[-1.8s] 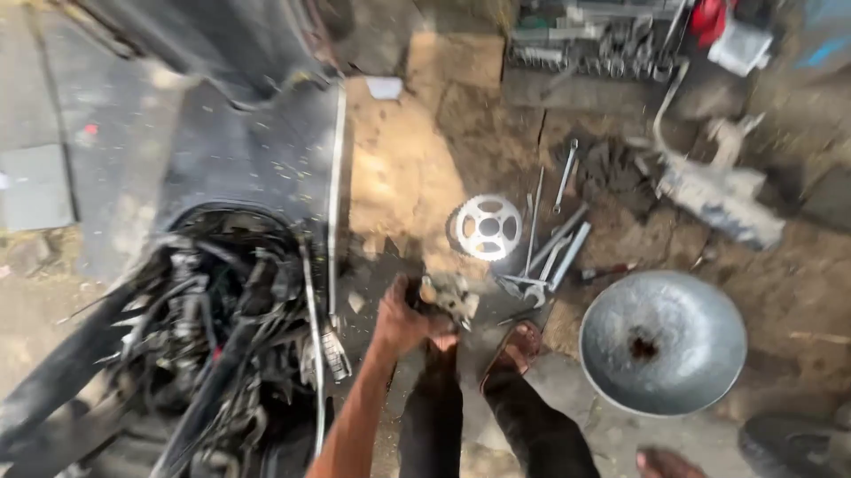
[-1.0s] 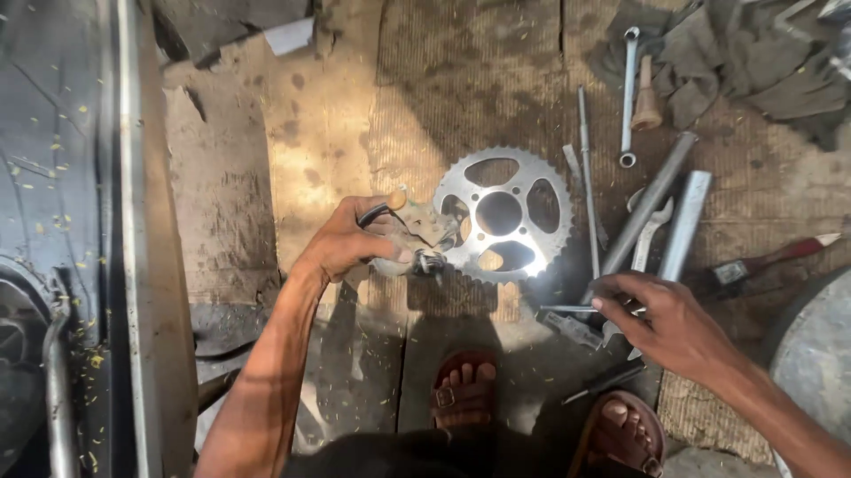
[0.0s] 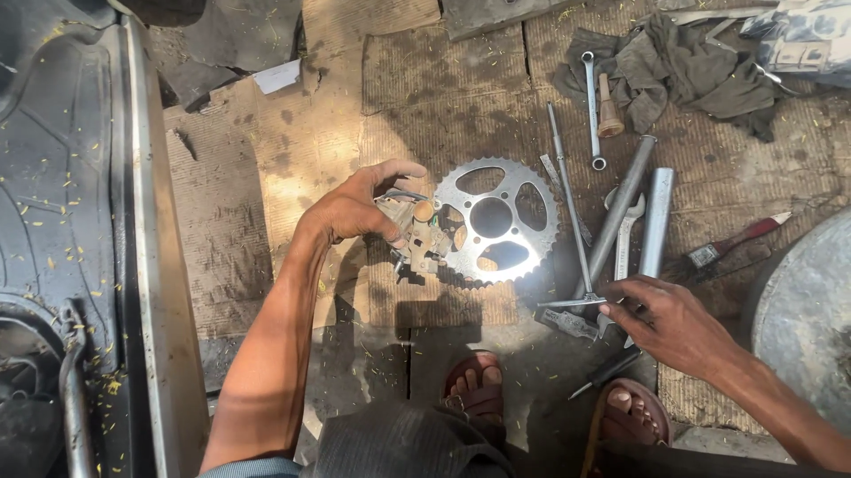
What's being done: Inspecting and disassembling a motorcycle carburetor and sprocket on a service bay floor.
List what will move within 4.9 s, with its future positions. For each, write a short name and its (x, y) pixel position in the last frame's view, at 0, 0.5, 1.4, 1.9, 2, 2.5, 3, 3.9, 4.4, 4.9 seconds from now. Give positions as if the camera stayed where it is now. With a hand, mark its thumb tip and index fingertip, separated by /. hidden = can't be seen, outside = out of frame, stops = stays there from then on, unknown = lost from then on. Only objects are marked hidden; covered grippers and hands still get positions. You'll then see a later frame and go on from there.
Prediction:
dirty beige metal carburetor: (416, 232) (419, 224) (419, 233) (499, 209) (503, 212) (513, 200) (508, 207) (507, 217) (510, 221) (524, 224)
silver toothed sprocket: (492, 218) (492, 218) (508, 217) (513, 226) (513, 227) (528, 205) stops
T-handle socket wrench: (570, 208) (576, 204) (588, 177) stops
left hand: (397, 243)/(424, 177) (398, 232)/(418, 165) (408, 245)/(422, 203) (488, 218)/(490, 183) (495, 216)/(494, 183) (506, 221)/(487, 186) (495, 213)/(486, 195) (512, 235)/(475, 200) (496, 229)/(499, 186) (499, 243)/(504, 209)
right hand: (602, 314)/(605, 296) (600, 309)/(599, 295) (556, 219)/(575, 202) (555, 223)/(569, 206) (556, 222)/(571, 205) (575, 225)/(590, 190) (538, 249)/(547, 210) (560, 235)/(561, 239) (548, 257)/(556, 267) (544, 275)/(552, 264)

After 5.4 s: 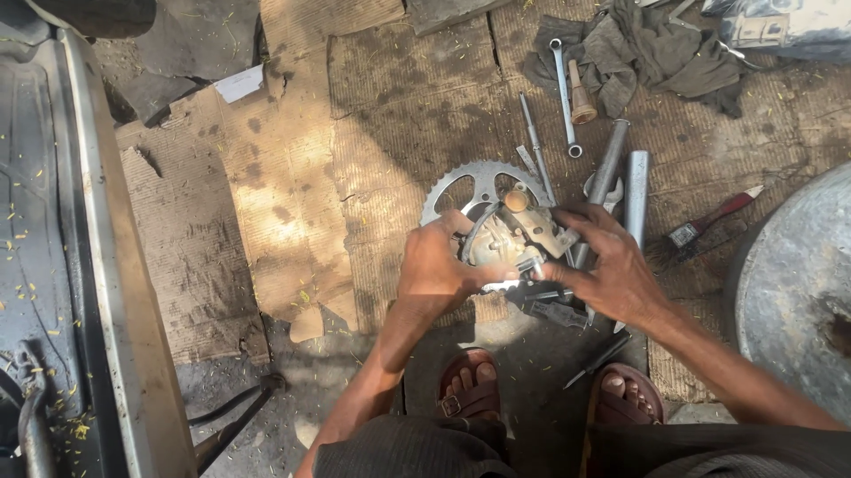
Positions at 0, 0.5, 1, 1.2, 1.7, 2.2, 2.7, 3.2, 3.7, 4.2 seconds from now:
dirty beige metal carburetor: (516, 235) (518, 241) (513, 241) (514, 237) (513, 237) (519, 235) (486, 233) (490, 209) (503, 225) (496, 223)
left hand: (514, 276)/(482, 243) (521, 274)/(483, 248) (490, 262)/(491, 216) (477, 252)/(493, 211) (483, 258)/(488, 214) (502, 270)/(486, 237) (444, 248)/(455, 208) (454, 242)/(465, 200) (428, 229)/(455, 192) (470, 243)/(467, 200)
right hand: (541, 275)/(557, 216) (548, 277)/(547, 216) (550, 279)/(562, 243) (550, 271)/(560, 252) (560, 263)/(565, 234) (571, 236)/(556, 209) (533, 250)/(533, 225) (544, 229)/(536, 209) (552, 228)/(547, 204) (548, 245)/(543, 227)

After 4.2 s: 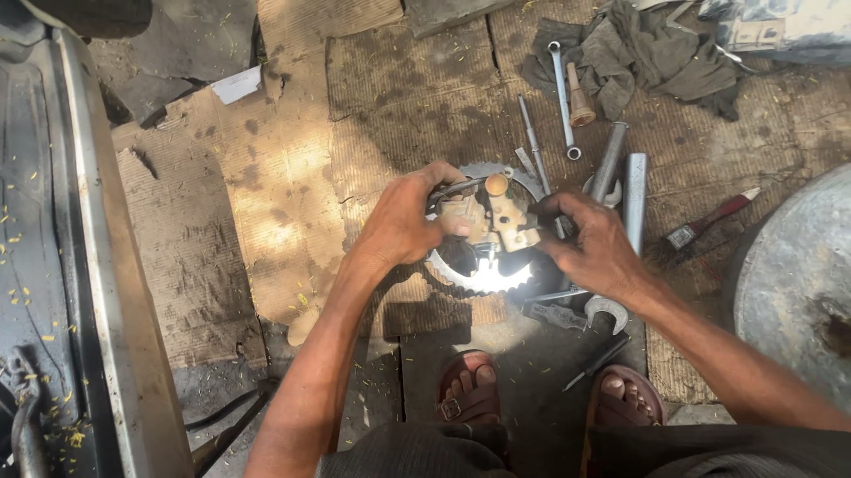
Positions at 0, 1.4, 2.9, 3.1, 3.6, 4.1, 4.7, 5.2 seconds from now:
dirty beige metal carburetor: (489, 216) (474, 223) (462, 231) (419, 221) (390, 231) (319, 186) (390, 203) (394, 198)
T-handle socket wrench: (545, 183) (544, 227) (565, 198) (549, 212) (544, 208) (556, 214) (548, 218) (530, 218)
left hand: (464, 236)/(461, 193) (484, 257)/(462, 196) (474, 256)/(451, 197) (446, 246)/(414, 191) (417, 248)/(383, 206) (341, 188)/(280, 179) (405, 221)/(384, 167) (403, 220)/(401, 169)
right hand: (541, 239)/(536, 221) (578, 312)/(552, 302) (650, 263)/(634, 228) (639, 270)/(619, 231) (643, 252)/(620, 225) (636, 261)/(621, 234) (624, 265)/(604, 238) (607, 271)/(586, 240)

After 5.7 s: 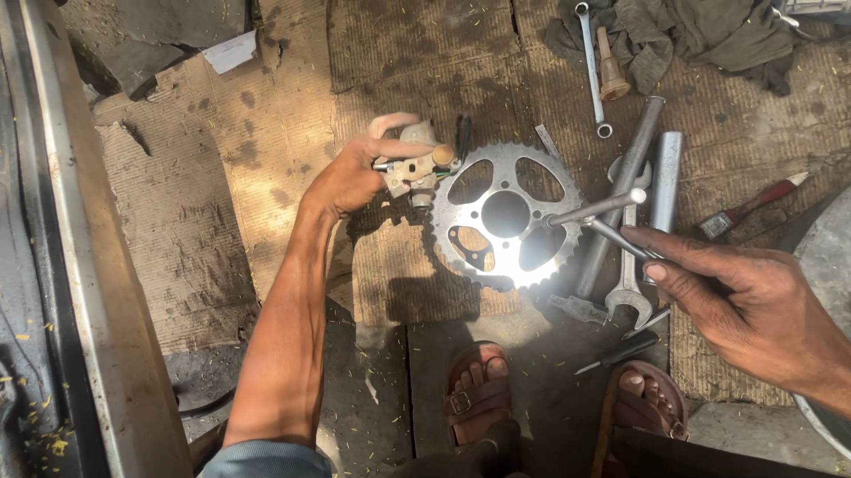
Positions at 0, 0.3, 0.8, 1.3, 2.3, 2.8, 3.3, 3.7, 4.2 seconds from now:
dirty beige metal carburetor: (416, 163) (406, 154) (407, 172) (401, 195) (400, 210) (398, 212) (393, 187) (409, 152) (426, 147)
T-handle socket wrench: (602, 228) (615, 228) (610, 229) (639, 198) (618, 180) (614, 181) stops
left hand: (414, 185)/(431, 148) (401, 174)/(413, 143) (405, 197)/(409, 166) (401, 221)/(402, 184) (403, 253)/(357, 192) (420, 257)/(365, 188) (399, 234)/(353, 144) (381, 212)/(380, 108) (419, 155)/(397, 101)
right hand: (656, 281)/(636, 245) (664, 280)/(642, 248) (655, 276)/(640, 243) (637, 244)/(646, 224) (576, 205)/(602, 181) (572, 207)/(598, 183) (568, 211)/(594, 189) stops

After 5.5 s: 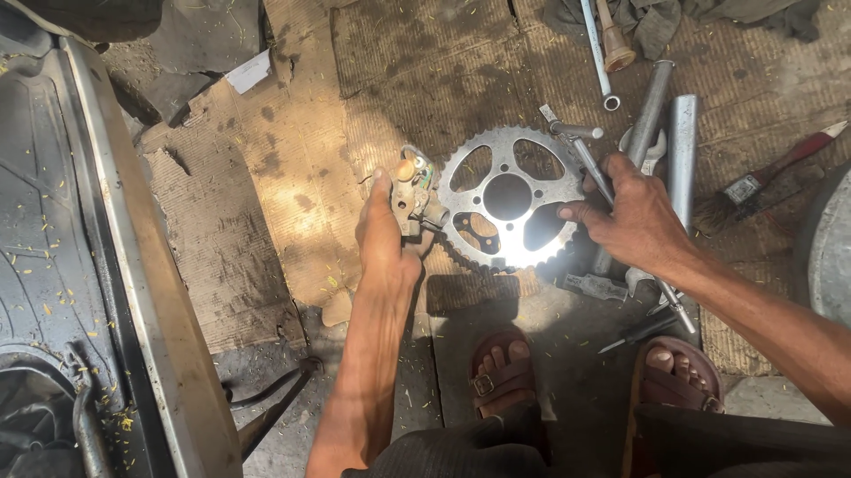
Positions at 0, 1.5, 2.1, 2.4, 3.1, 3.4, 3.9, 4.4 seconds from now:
dirty beige metal carburetor: (410, 195) (421, 239) (415, 195) (434, 183) (453, 189) (451, 183) stops
T-handle socket wrench: (605, 189) (613, 189) (619, 211) (600, 195) (612, 197) (648, 206) (666, 205) (638, 188)
left hand: (381, 169)/(394, 171) (406, 229)/(411, 208) (386, 174)/(404, 162) (422, 163)/(428, 157) (446, 167)/(439, 164) (442, 164)/(438, 160) (446, 168)/(445, 162) (451, 174)/(449, 167)
right hand: (568, 213)/(591, 194) (577, 215)/(602, 197) (634, 240)/(642, 207) (642, 244)/(633, 201) (647, 256)/(636, 210) (624, 261)/(612, 212) (635, 267)/(618, 211) (609, 261)/(586, 205)

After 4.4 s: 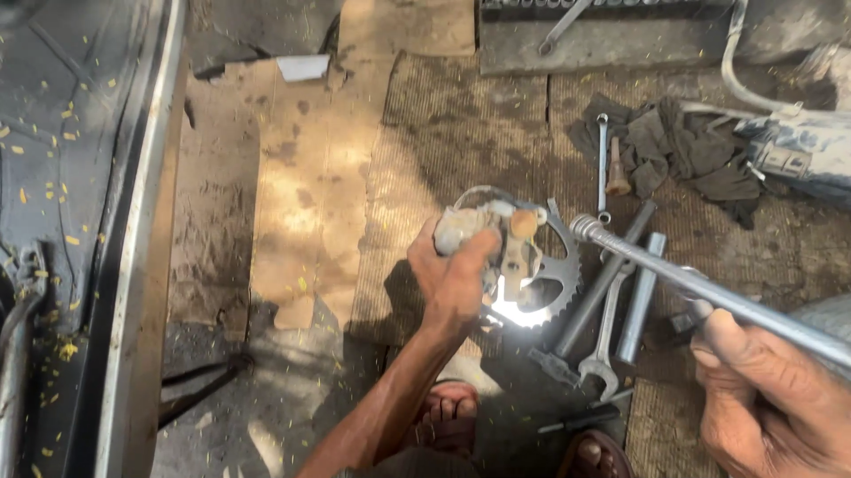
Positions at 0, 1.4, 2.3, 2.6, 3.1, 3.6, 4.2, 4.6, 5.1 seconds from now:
T-handle socket wrench: (695, 292) (660, 286) (609, 281) (659, 296) (661, 279) (653, 293) (603, 282) (651, 294) (622, 286)
left hand: (490, 234)/(481, 226) (477, 226)/(470, 220) (486, 236)/(475, 227) (481, 229)/(473, 225) (476, 231)/(472, 225) (477, 235)/(470, 226) (473, 234)/(467, 227) stops
right hand: (654, 349)/(648, 298) (667, 336)/(659, 296) (649, 345)/(639, 289) (649, 342)/(643, 293) (675, 342)/(669, 302) (647, 344)/(638, 299) (636, 341)/(629, 296) (643, 342)/(648, 291) (647, 342)/(646, 304)

